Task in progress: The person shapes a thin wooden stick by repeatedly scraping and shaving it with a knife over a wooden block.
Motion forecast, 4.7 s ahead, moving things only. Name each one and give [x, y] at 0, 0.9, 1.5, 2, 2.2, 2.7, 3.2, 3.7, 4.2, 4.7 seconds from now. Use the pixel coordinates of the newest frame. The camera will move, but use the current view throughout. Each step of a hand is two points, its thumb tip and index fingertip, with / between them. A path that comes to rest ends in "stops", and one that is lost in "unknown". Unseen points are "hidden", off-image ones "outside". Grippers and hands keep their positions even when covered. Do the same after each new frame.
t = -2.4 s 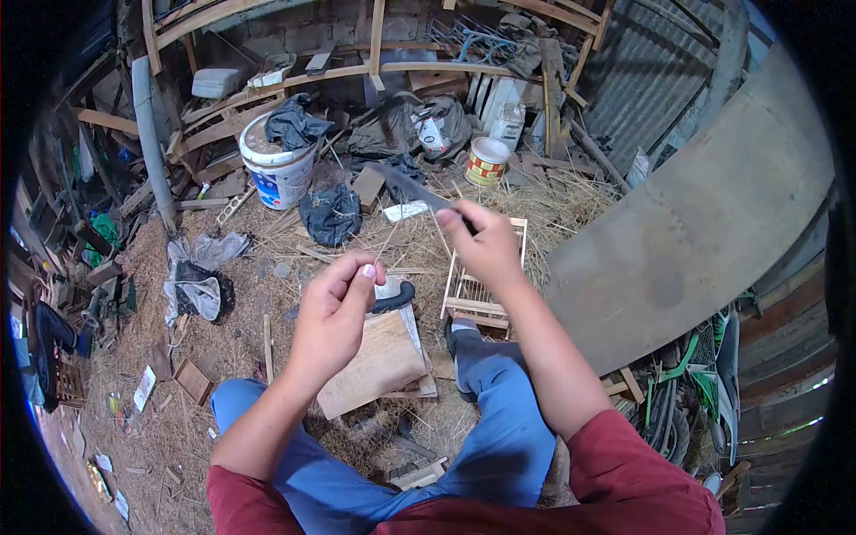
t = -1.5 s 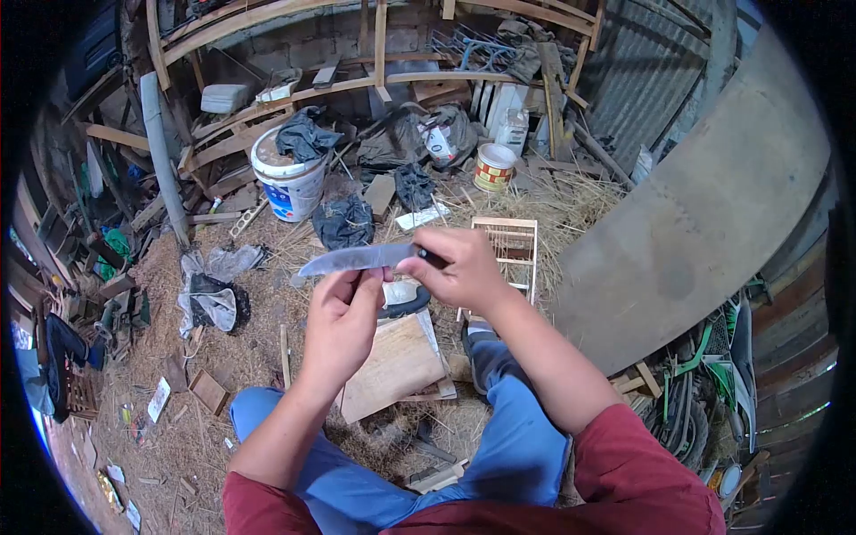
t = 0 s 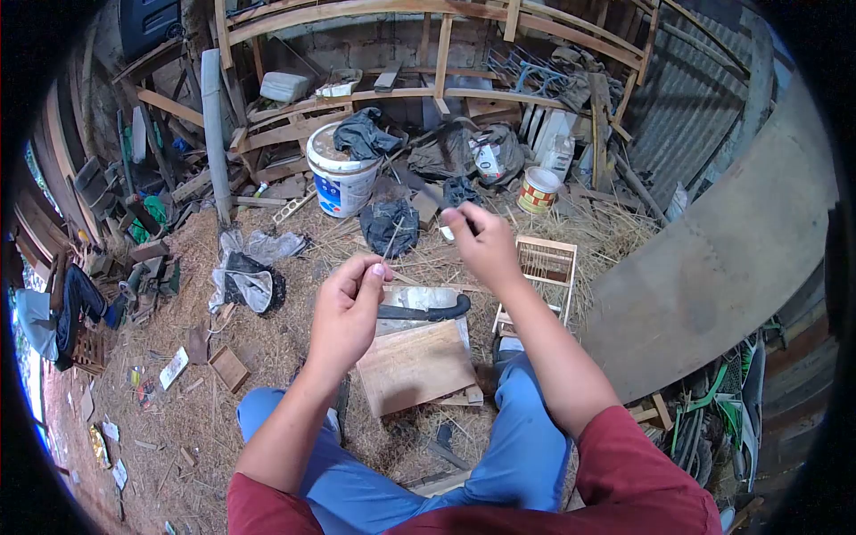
small knife with black handle: [439, 202] [439, 181] [451, 299] [438, 380] [424, 388] [420, 390] [408, 393] [404, 398] [407, 393] [416, 388]
thin wooden stick: [391, 243] [388, 257] [404, 340] [395, 393] stops
left hand: [381, 269]/[390, 273] [366, 281]/[367, 279] [377, 345]/[373, 344] [369, 399]/[365, 399] [364, 400]/[359, 402] [366, 401]/[361, 401] [366, 404]/[362, 408] stops
right hand: [445, 214]/[460, 232] [419, 226]/[420, 231] [432, 318]/[439, 322] [435, 389]/[437, 395] [426, 399]/[423, 406] [420, 401]/[423, 405] [413, 404]/[417, 412] [410, 410]/[412, 417] [411, 405]/[414, 413] [421, 400]/[426, 409]

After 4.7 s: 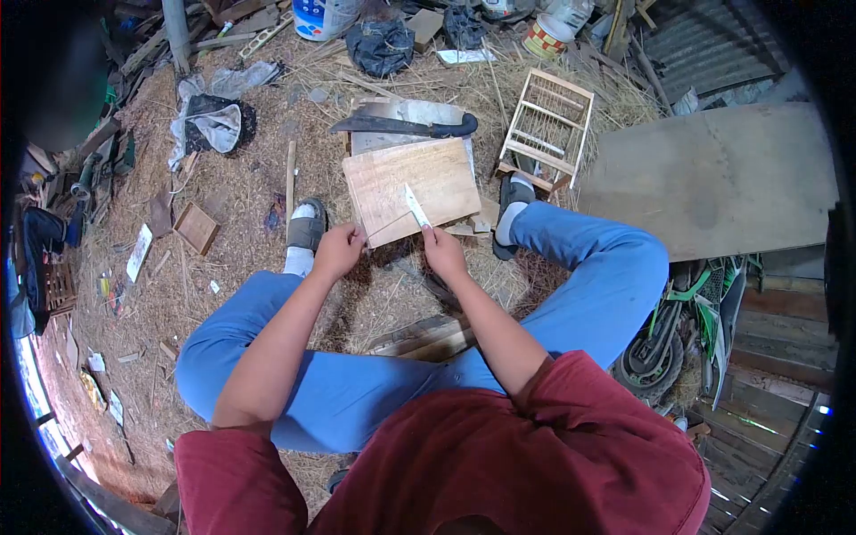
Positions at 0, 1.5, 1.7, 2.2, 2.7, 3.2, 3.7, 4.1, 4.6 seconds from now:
small knife with black handle: [419, 213] [411, 218] [399, 225] [396, 229] [407, 219] [414, 218] [392, 232] [398, 227] [394, 234]
right hand: [426, 227]/[428, 238] [418, 231]/[418, 243] [408, 239]/[411, 251] [405, 243]/[407, 256] [407, 241]/[405, 253] [418, 231]/[418, 245] [406, 244]/[410, 254] [412, 238]/[415, 250] [409, 244]/[413, 257]

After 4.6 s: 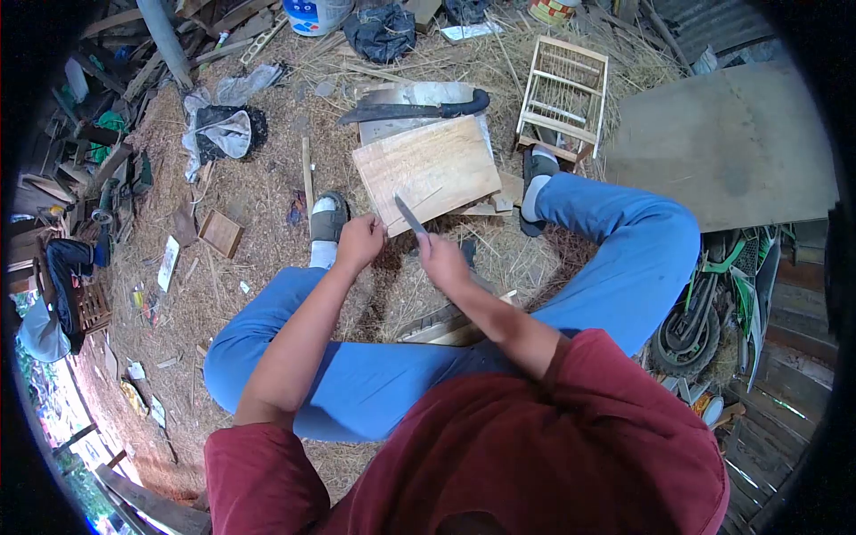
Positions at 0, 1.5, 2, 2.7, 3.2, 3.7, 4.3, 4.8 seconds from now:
small knife with black handle: [412, 221] [408, 225] [409, 224] [409, 226] [439, 199] [447, 193] [441, 195] [417, 211]
right hand: [428, 230]/[433, 242] [427, 231]/[430, 242] [428, 230]/[428, 244] [423, 234]/[428, 245] [447, 212]/[452, 223] [446, 212]/[448, 224] [446, 208]/[450, 224] [428, 224]/[436, 238]

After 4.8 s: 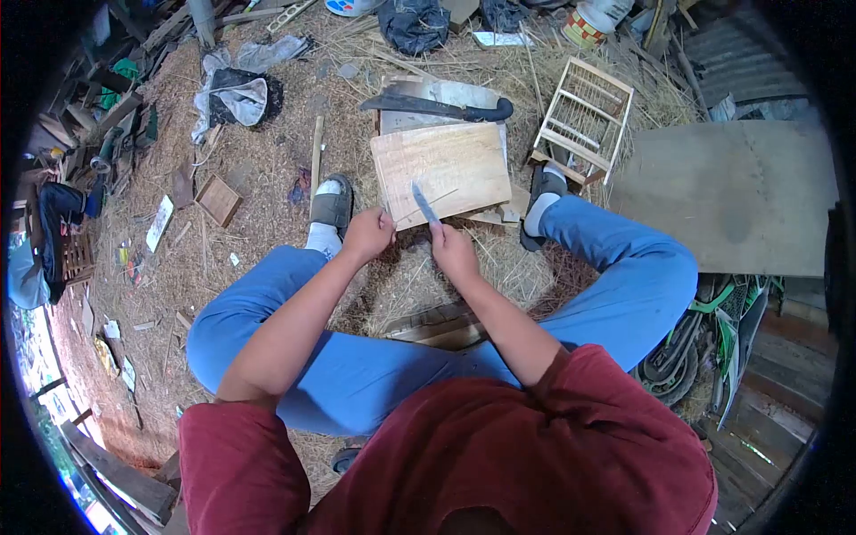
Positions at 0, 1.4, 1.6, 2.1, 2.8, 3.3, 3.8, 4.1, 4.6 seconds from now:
small knife with black handle: [427, 209] [426, 209] [422, 216] [448, 198] [458, 201] [424, 218] [453, 204] [450, 206] [414, 218]
right hand: [436, 224]/[441, 238] [436, 224]/[439, 233] [438, 224]/[439, 238] [450, 217]/[448, 232] [457, 217]/[456, 229] [436, 230]/[439, 242] [451, 221]/[450, 235] [439, 227]/[437, 237] [425, 231]/[427, 242]

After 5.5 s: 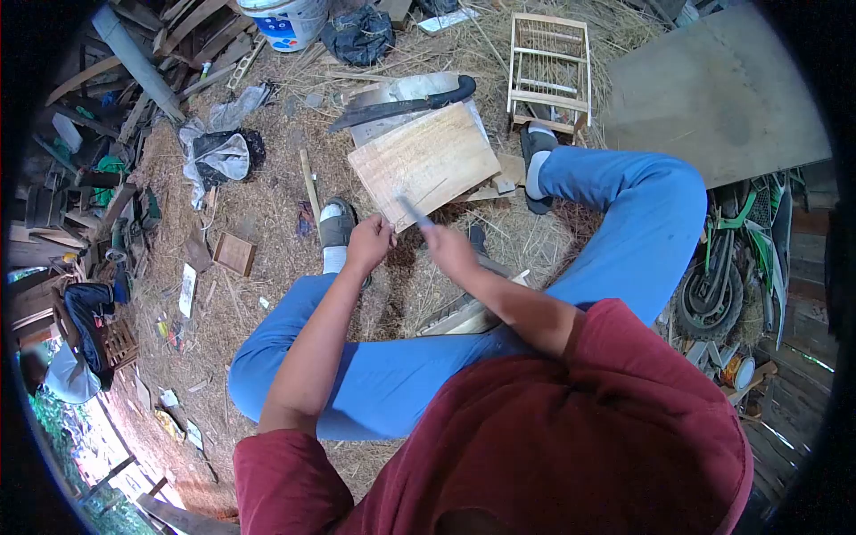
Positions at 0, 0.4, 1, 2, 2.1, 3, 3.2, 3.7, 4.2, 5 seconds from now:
small knife with black handle: [417, 217] [412, 221] [445, 189] [427, 199] [445, 189] [410, 216] [431, 196] [435, 190] [444, 183] [416, 211]
right hand: [429, 225]/[436, 238] [427, 227]/[433, 240] [448, 206]/[450, 220] [436, 213]/[441, 225] [450, 203]/[451, 218] [424, 227]/[430, 236] [438, 209]/[443, 221] [444, 202]/[451, 214] [449, 199]/[454, 212] [431, 220]/[437, 232]

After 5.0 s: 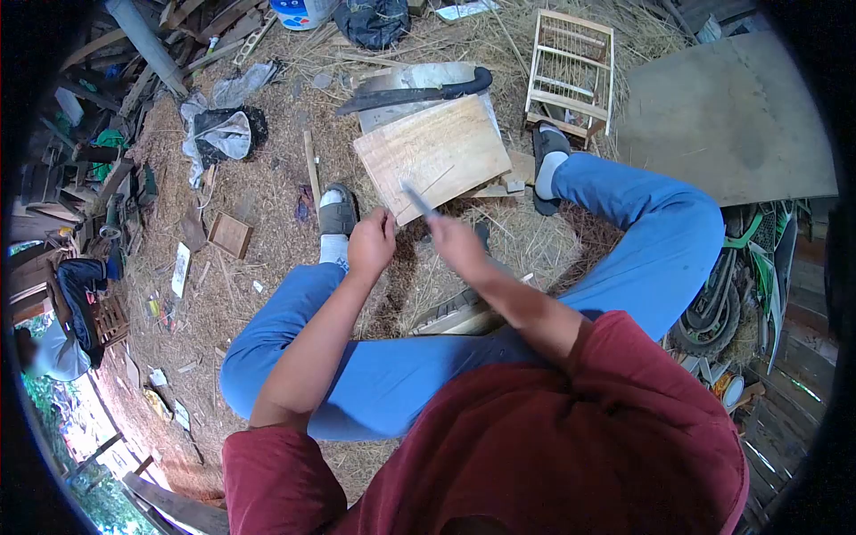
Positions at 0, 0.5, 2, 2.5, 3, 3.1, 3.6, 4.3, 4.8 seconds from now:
small knife with black handle: [421, 205] [413, 208] [428, 196] [404, 214] [490, 157] [510, 128] outside outside outside
thin wooden stick: [424, 191] [424, 188] [424, 191] [422, 185] [429, 174] [428, 142] outside outside outside
left hand: [391, 216]/[386, 218] [389, 215]/[385, 219] [391, 214]/[390, 223] [389, 215]/[388, 223] [388, 197]/[389, 205] [392, 171]/[391, 180] [459, 30]/[457, 38] outside outside
right hand: [436, 215]/[442, 228] [424, 222]/[432, 232] [435, 211]/[437, 223] [423, 225]/[430, 234] [489, 170]/[490, 182] [508, 143]/[509, 158] outside outside outside

